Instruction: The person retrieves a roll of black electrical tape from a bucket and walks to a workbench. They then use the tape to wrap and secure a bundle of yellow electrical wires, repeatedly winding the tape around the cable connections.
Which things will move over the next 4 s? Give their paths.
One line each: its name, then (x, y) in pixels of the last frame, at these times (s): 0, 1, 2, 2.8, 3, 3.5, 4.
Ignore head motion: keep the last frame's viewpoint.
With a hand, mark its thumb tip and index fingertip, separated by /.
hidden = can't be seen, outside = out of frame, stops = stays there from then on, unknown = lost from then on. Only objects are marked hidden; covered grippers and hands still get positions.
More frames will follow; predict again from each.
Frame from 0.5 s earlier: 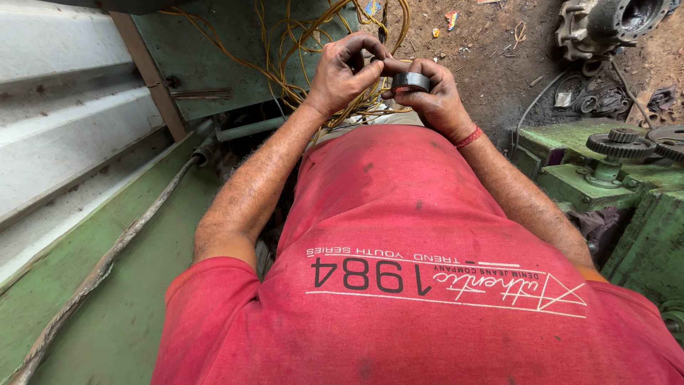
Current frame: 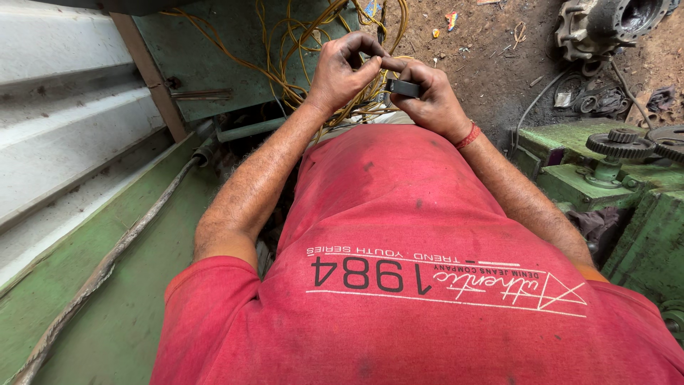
roll of black electrical tape: (403, 88) (410, 51) (358, 46) (429, 41) (425, 47) (409, 65) (404, 57)
bundle of yellow electrical wires: (360, 82) (358, 72) (350, 50) (363, 70) (369, 71) (362, 81) (365, 78)
left hand: (378, 58)/(380, 54) (349, 58)/(364, 49) (337, 55)/(337, 48) (360, 55)/(361, 53) (362, 60)/(369, 54) (367, 73)/(371, 71) (364, 57)/(367, 60)
right hand: (391, 96)/(402, 92) (388, 57)/(396, 55) (337, 60)/(353, 51) (401, 46)/(417, 45) (397, 53)/(415, 53) (386, 74)/(400, 68) (382, 65)/(393, 58)

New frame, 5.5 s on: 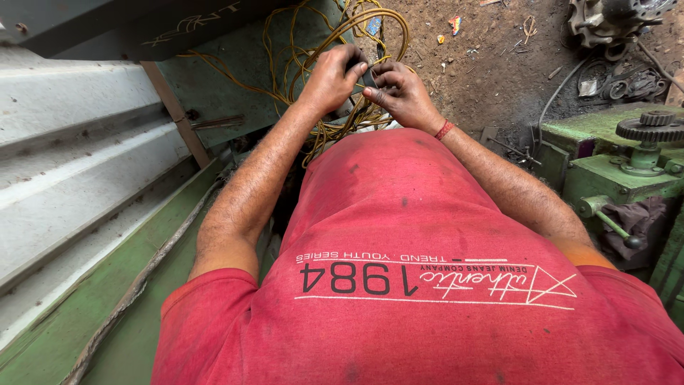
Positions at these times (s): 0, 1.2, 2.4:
roll of black electrical tape: (368, 77) (377, 101) (367, 40)
left hand: (364, 64)/(361, 62) (365, 90)/(364, 88) (350, 70)/(344, 77)
right hand: (366, 93)/(373, 88) (368, 88)/(388, 79) (363, 36)/(380, 19)

